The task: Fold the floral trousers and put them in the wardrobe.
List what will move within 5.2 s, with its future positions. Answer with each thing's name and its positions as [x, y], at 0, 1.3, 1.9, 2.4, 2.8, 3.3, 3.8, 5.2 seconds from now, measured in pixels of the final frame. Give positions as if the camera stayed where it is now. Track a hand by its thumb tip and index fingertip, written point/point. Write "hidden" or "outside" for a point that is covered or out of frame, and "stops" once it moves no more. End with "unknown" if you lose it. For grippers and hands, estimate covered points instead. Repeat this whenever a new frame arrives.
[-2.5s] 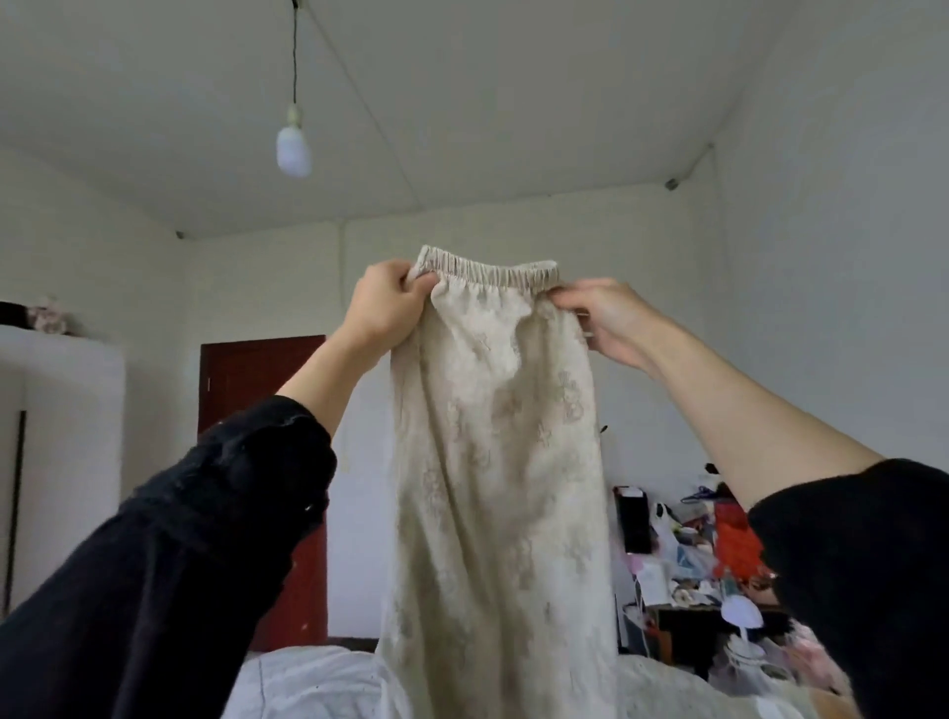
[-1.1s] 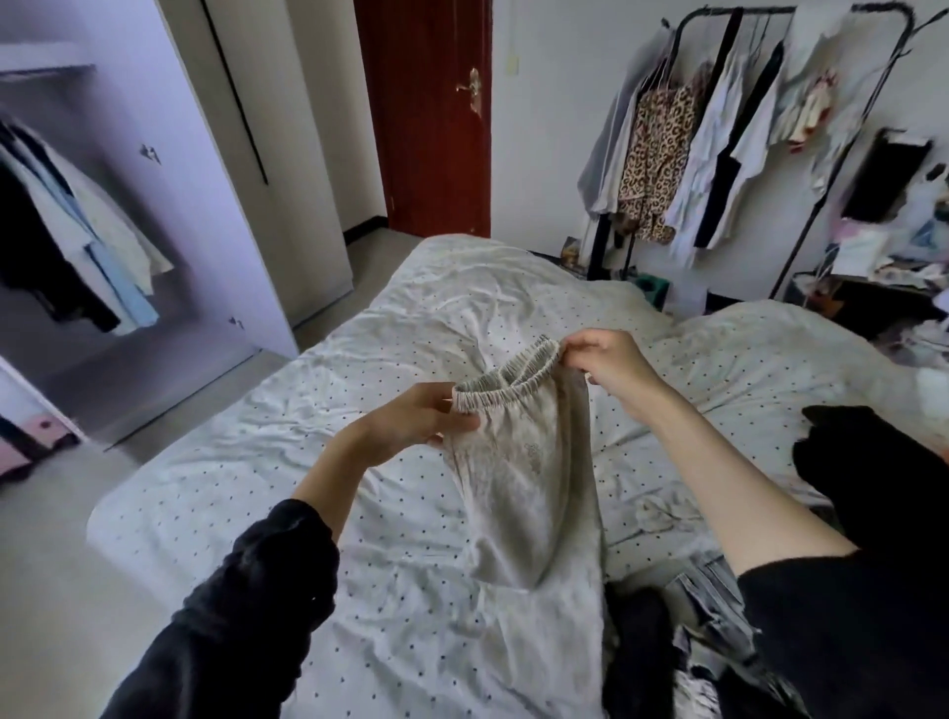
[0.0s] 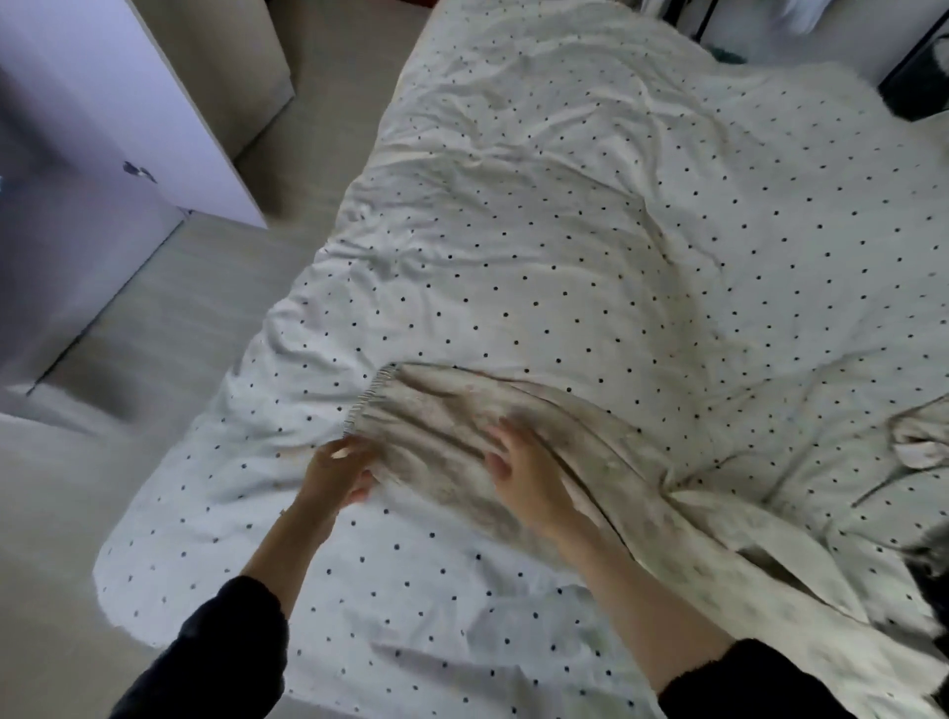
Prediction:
cream floral trousers: [608, 497] [608, 510] [617, 519] [655, 525] [705, 537] [663, 528] [718, 539] [700, 521]
left hand: [375, 449]/[373, 444] [527, 500]/[514, 451] [722, 615]/[745, 578] [761, 638]/[763, 627] [821, 635]/[820, 629] [798, 630]/[799, 627] [812, 632]/[808, 628] [768, 606]/[781, 555]
right hand: [490, 451]/[486, 423] [656, 532]/[667, 489] [824, 600]/[830, 582] [847, 581]/[845, 609] outside [894, 657]/[904, 631] outside outside

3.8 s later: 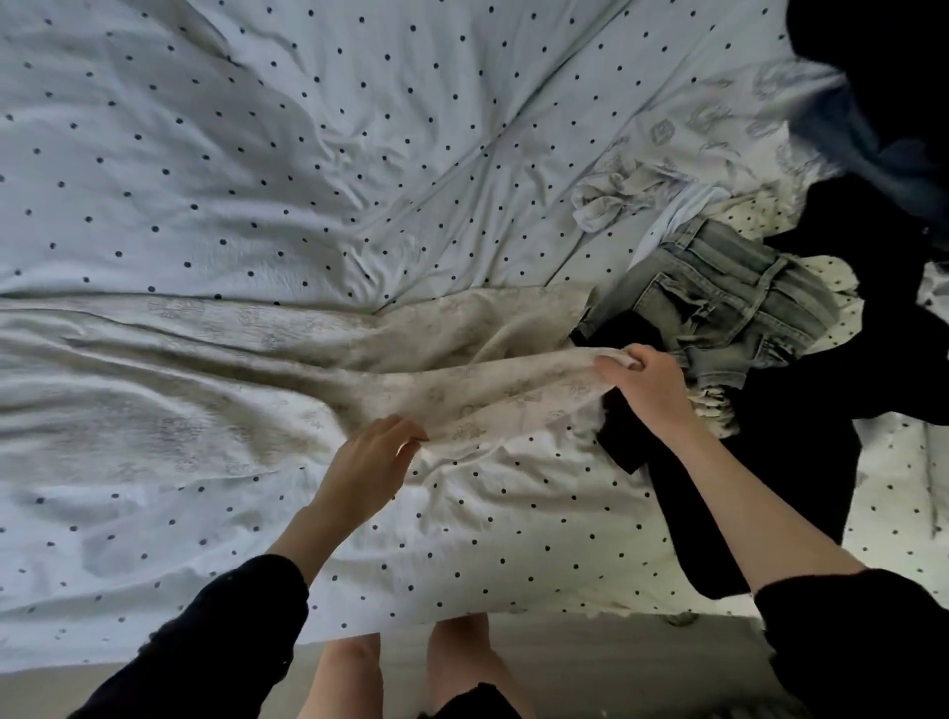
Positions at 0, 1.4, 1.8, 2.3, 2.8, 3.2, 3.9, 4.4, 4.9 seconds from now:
cream floral trousers: [259, 388] [319, 367] [336, 362] [346, 363] [337, 358] [312, 363] [298, 364] [216, 391] [152, 388]
left hand: [416, 437]/[423, 433] [430, 420]/[439, 368] [434, 402]/[439, 356] [402, 391]/[421, 368] [386, 374]/[386, 366] [403, 418]/[395, 364] [361, 430]/[350, 370] [93, 431]/[71, 372] outside
right hand: [594, 358]/[608, 382] [616, 378]/[615, 392] [591, 268]/[581, 269] [567, 236]/[576, 243] [647, 258]/[649, 277] [588, 298]/[614, 296] [618, 383]/[633, 384] [233, 400]/[251, 344] outside

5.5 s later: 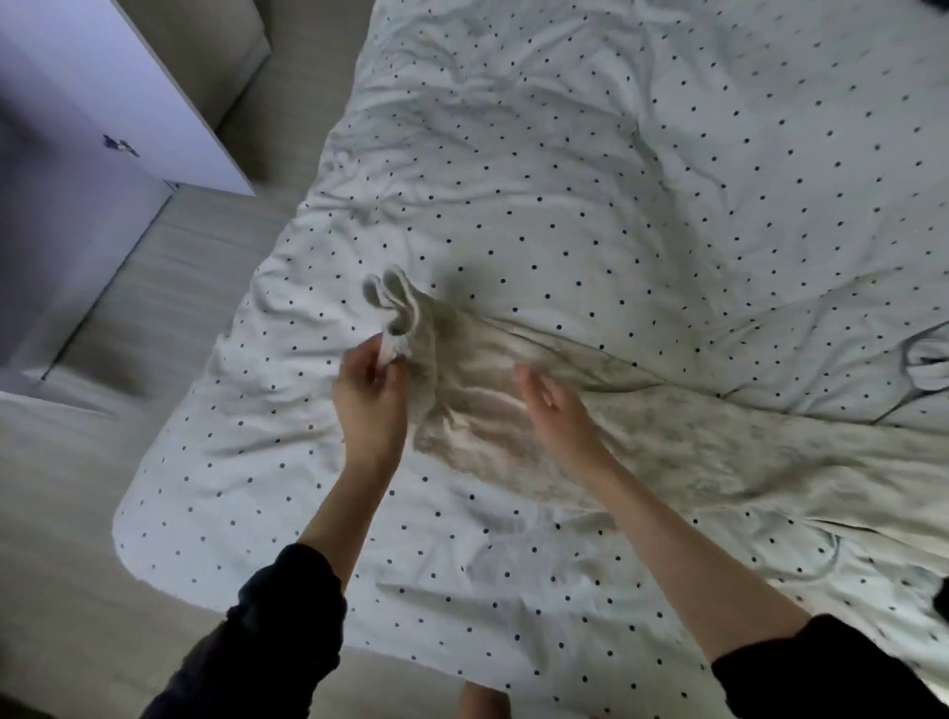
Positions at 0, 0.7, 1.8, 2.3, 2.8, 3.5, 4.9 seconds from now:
cream floral trousers: [652, 445] [701, 451] [804, 473] [929, 491] [859, 475] outside [908, 494]
left hand: [389, 364]/[400, 345] [503, 393]/[488, 396] [675, 457]/[628, 429] [907, 458]/[894, 447] [809, 470]/[772, 460] [938, 486]/[934, 456] [841, 540]/[886, 486]
right hand: [516, 374]/[504, 369] [569, 432]/[568, 403] [773, 462]/[732, 460] outside/[935, 481] [865, 506]/[857, 473] outside [923, 556]/[907, 517]

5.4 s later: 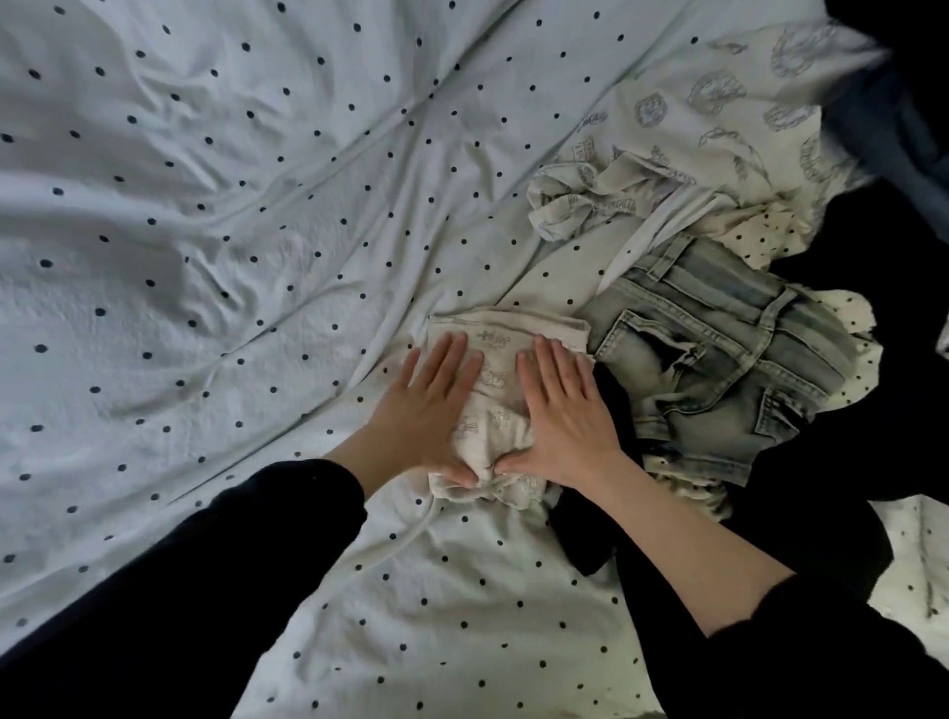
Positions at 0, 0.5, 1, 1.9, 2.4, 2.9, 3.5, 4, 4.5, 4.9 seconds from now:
cream floral trousers: [501, 400] [505, 384] [408, 448] hidden hidden hidden hidden hidden hidden hidden
left hand: [483, 476]/[470, 344] [479, 403]/[489, 351] [338, 541]/[340, 462] unknown
right hand: [490, 462]/[532, 343] [489, 426]/[517, 356] [375, 524]/[408, 425] unknown

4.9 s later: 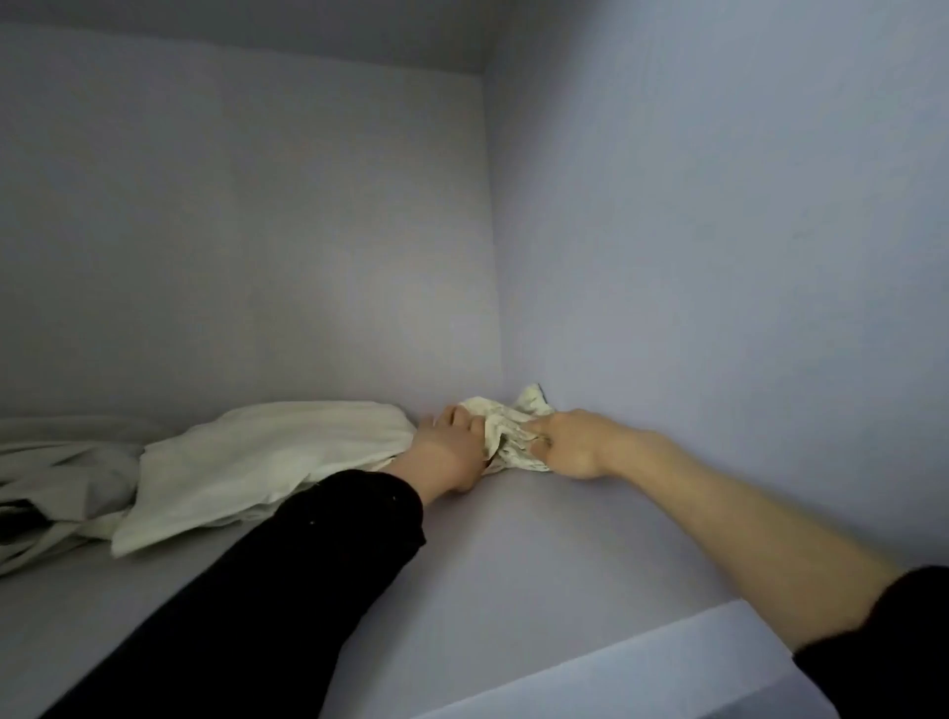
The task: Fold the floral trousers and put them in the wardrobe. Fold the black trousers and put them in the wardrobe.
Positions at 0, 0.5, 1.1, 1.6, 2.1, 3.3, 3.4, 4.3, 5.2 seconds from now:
cream floral trousers: [507, 430] [489, 412] [546, 500] hidden hidden hidden hidden hidden hidden
right hand: [525, 436]/[522, 425] [517, 439]/[516, 424] outside unknown

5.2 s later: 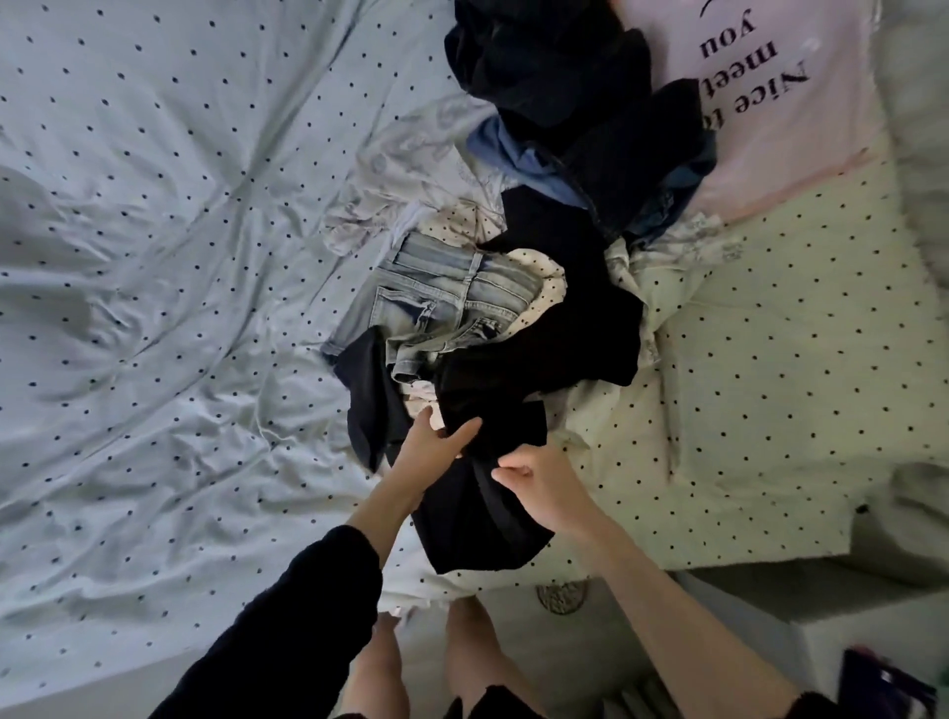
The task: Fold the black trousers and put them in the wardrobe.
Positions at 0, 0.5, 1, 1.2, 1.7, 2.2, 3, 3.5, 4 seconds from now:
black trousers: [512, 378] [503, 400] [462, 417] [457, 422] [474, 430] [471, 435] [521, 463] [552, 512] [727, 308]
left hand: [476, 423]/[445, 415] [408, 513]/[409, 512] [319, 504]/[339, 481] [361, 476]/[370, 434] [461, 505]/[458, 441] [488, 485]/[489, 427] [645, 471]/[624, 349] [658, 477]/[649, 444] unknown
right hand: [497, 470]/[513, 497] [516, 420]/[523, 450] [470, 454]/[466, 459] [424, 508]/[429, 505] [571, 461]/[598, 439] [602, 440]/[608, 426] [686, 393]/[701, 388] [825, 422]/[838, 423] unknown

